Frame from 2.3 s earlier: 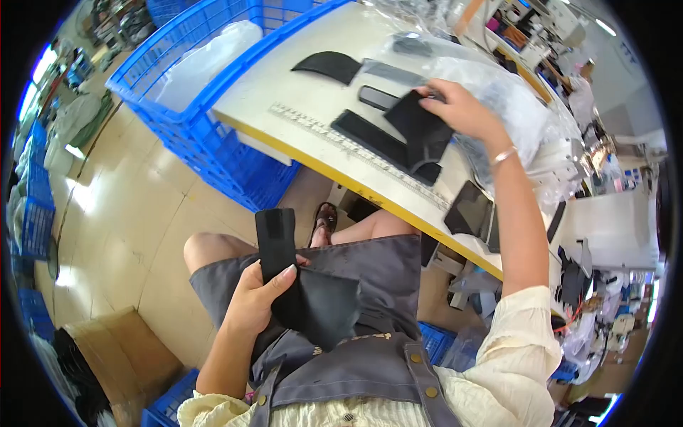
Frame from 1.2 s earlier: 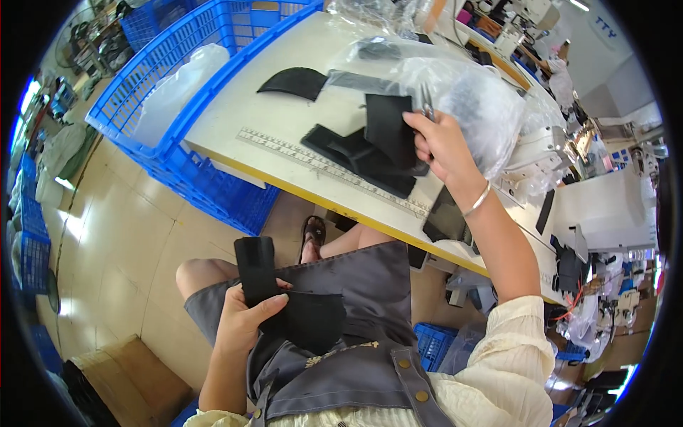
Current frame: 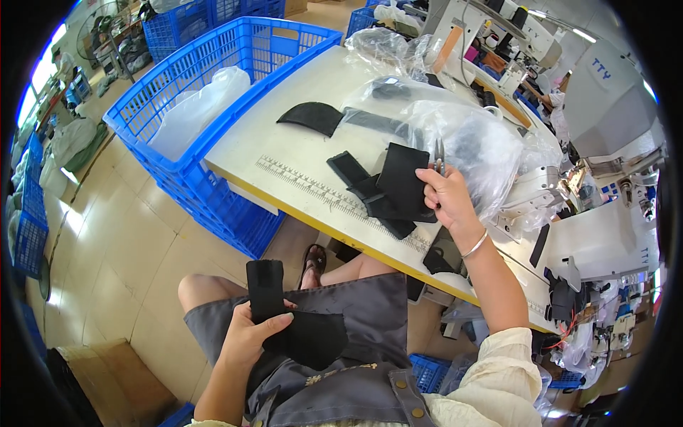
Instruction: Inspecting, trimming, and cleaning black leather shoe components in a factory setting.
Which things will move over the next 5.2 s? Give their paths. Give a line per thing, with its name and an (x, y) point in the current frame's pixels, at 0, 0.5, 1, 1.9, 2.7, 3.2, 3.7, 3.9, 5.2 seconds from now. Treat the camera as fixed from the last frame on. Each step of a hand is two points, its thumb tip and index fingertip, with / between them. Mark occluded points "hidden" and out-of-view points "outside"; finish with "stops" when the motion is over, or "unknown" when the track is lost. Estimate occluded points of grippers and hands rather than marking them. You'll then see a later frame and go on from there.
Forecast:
black leather panel with straight strap: (293, 326) (280, 318) (283, 320) (272, 315) (287, 312) (339, 294) (312, 287) (311, 289) (327, 296)
small black padded leather piece: (406, 176) (365, 145) (392, 157) (357, 182) stops
black Y-shaped leather piece: (390, 201) (338, 175) (326, 165) stops
metal thread snips: (440, 160) (436, 152) (433, 143) hidden (439, 223) hidden hidden hidden (511, 190)
clear plastic bag of dark pieces: (464, 139) (464, 139) (464, 139) (464, 139) (464, 139) (457, 151) (454, 141) (453, 138) (457, 151)
left hand: (290, 320)/(288, 306) (276, 306)/(276, 291) (272, 306)/(274, 293) (261, 304)/(261, 292) (281, 299)/(282, 287) (345, 285)/(349, 264) (310, 286)/(307, 259) (309, 290)/(305, 261) (321, 286)/(322, 277)
right hand: (419, 170)/(429, 171) (372, 141)/(376, 144) (410, 150)/(414, 151) (432, 214)/(440, 192) (441, 233)/(439, 211) (448, 205)/(470, 186) (463, 187)/(474, 169) (464, 188)/(477, 169) (503, 188)/(504, 178)

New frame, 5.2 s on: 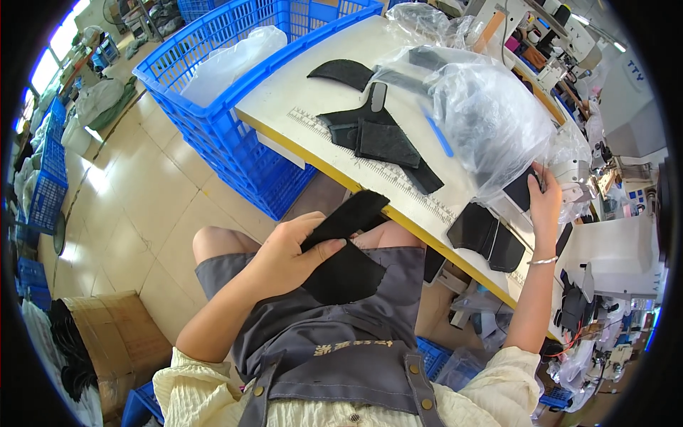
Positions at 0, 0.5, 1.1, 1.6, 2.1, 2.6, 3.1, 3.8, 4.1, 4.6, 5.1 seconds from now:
black leather panel with straight strap: (344, 256) (451, 285) (540, 233) (497, 225) stops
black leather panel with dashed markings: (523, 189) (547, 207) (551, 269) (521, 257) (488, 256) (485, 235) (397, 232) (378, 240) (374, 239) (377, 238) (326, 235)
metal thread snips: (539, 179) (585, 232) (577, 309) (532, 317) (530, 279) (519, 273) (464, 270) (469, 278) (465, 276) (464, 274) (433, 236)
left hand: (339, 243)/(342, 234) (452, 270)/(460, 258) (528, 228)/(539, 207) (494, 243)/(498, 231) (381, 155)/(378, 120) (389, 162)/(382, 125) (378, 235)/(381, 215) (360, 235)/(357, 201) (355, 231)/(351, 202) (361, 233)/(358, 205) (318, 232)/(331, 224)
right hand: (532, 176)/(534, 166) (567, 228)/(570, 214) (554, 304)/(567, 290) (525, 298)/(548, 271) (515, 271)/(515, 255) (504, 261)/(504, 258) (449, 257)/(446, 238) (443, 265)/(438, 252) (435, 269)/(430, 253) (436, 267)/(432, 253) (408, 230)/(408, 220)

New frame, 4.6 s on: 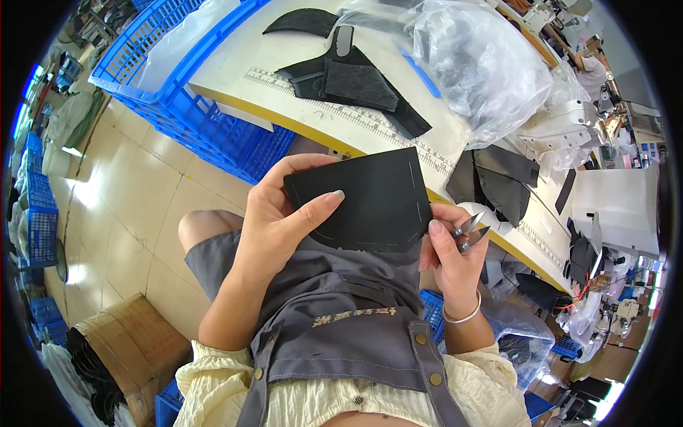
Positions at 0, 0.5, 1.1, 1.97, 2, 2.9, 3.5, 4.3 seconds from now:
small black padded leather piece: (360, 85) (360, 85) (354, 79) (413, 79) (414, 80) hidden hidden hidden
black leather panel with dashed markings: (361, 199) (302, 203) (271, 197) (276, 199) (275, 199) (268, 207) (273, 208) (353, 198)
curved black leather panel with dashed markings: (303, 21) (303, 21) (303, 21) (303, 21) (303, 21) (296, 26) (327, 41) (420, 105)
metal thread snips: (467, 233) (428, 190) (385, 92) (484, 87) (483, 86) (320, 27) (413, 10) (523, 109)
left hand: (338, 197)/(333, 163) (291, 201)/(306, 190) (259, 196)/(268, 184) (264, 201)/(270, 186) (264, 201)/(270, 185) (256, 205)/(264, 195) (262, 205)/(270, 195) (347, 199)/(356, 198)
right hand: (435, 226)/(429, 210) (397, 185)/(395, 174) (379, 102)/(385, 86) (455, 83)/(443, 97) (454, 85)/(444, 98) (321, 31)/(326, 23) (376, 29)/(361, 20) (488, 126)/(452, 91)

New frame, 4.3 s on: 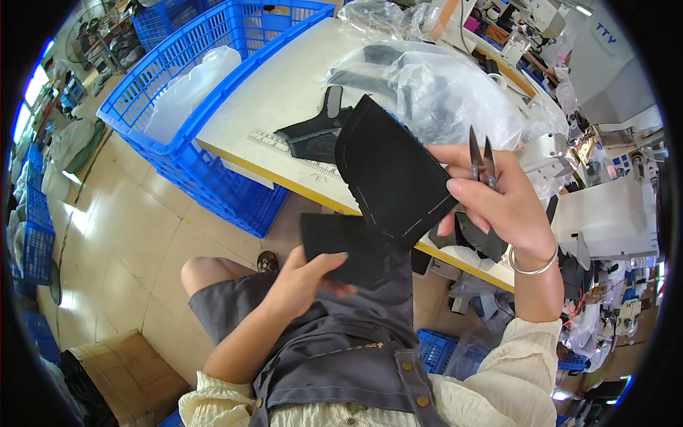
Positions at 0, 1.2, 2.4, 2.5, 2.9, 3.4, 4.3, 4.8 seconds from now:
black Y-shaped leather piece: (315, 133) (315, 133) (261, 77) (241, 43) (248, 97) stops
black leather panel with dashed markings: (344, 249) (510, 226) stops
curved black leather panel with dashed markings: (393, 173) (533, 260) (479, 249) (482, 253) (476, 256) (375, 270) (263, 317) (212, 291)
metal thread snips: (482, 162) (544, 287) (517, 260) (519, 264) (514, 263) (441, 257) (398, 183) (398, 183)
left hand: (338, 250)/(346, 249) (483, 257)/(489, 245) (259, 102)/(267, 78) (226, 55)/(221, 47) (241, 102)/(218, 65) (366, 273)/(374, 254) (273, 308)/(273, 298) (209, 281)/(209, 264)
right hand: (450, 184)/(421, 154) (544, 276)/(540, 264) (503, 256)/(496, 244) (506, 260)/(497, 247) (499, 264)/(492, 250) (418, 265)/(402, 248) (401, 192)/(403, 173) (404, 193)/(404, 177)

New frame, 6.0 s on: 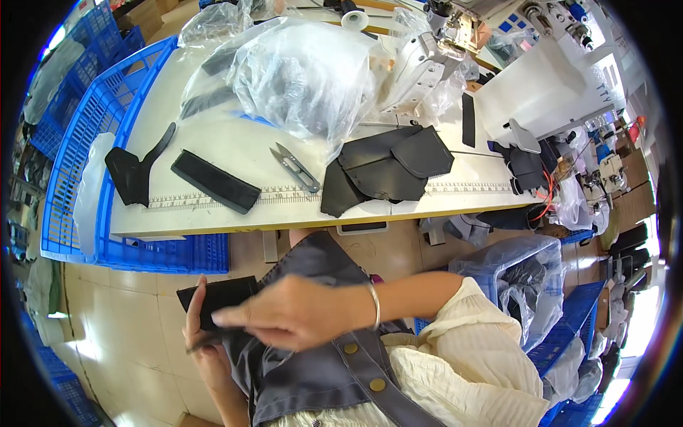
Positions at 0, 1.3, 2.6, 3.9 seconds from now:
black leather panel with straight strap: (379, 165) (404, 168) (455, 146) hidden
small black padded leather piece: (222, 298) (238, 293) (232, 299) (81, 357)
curved black leather panel with dashed markings: (205, 342) (261, 311) (253, 321) (85, 326)
left hand: (196, 334)/(208, 300) (227, 302)/(237, 293) (218, 311)/(227, 302) (87, 349)/(86, 345)
right hand: (257, 332)/(231, 315) (429, 192)/(426, 181) (279, 313)/(261, 287) (75, 304)/(78, 303)

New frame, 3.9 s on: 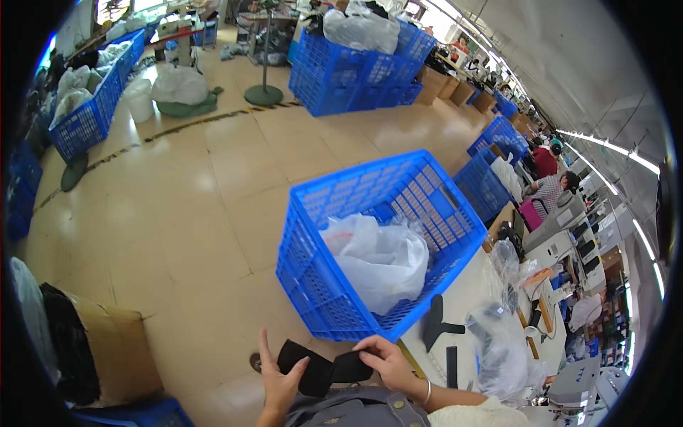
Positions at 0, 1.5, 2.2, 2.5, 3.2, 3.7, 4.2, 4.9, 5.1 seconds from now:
small black padded leather piece: (304, 366) (210, 69) (285, 35) (334, 41) (389, 62) (430, 86) (439, 76) (466, 83) (472, 86)
curved black leather panel with dashed markings: (351, 367) (208, 84) (273, 40) (323, 44) (381, 67) (414, 74) (431, 72) (457, 81) (463, 82)
left hand: (307, 361)/(279, 333) (210, 72)/(209, 87) (278, 37)/(277, 41) (330, 41)/(330, 46) (386, 62)/(388, 70) (413, 73)/(417, 75) (439, 72)/(437, 77) (466, 83)/(466, 85) (471, 84)/(471, 87)
right hand: (363, 352)/(358, 349) (244, 70)/(247, 81) (335, 67)/(328, 69) (358, 116)/(362, 117) (393, 59)/(396, 58) (435, 90)/(435, 86) (445, 79)/(445, 76) (470, 84)/(471, 83) (480, 90)/(480, 90)

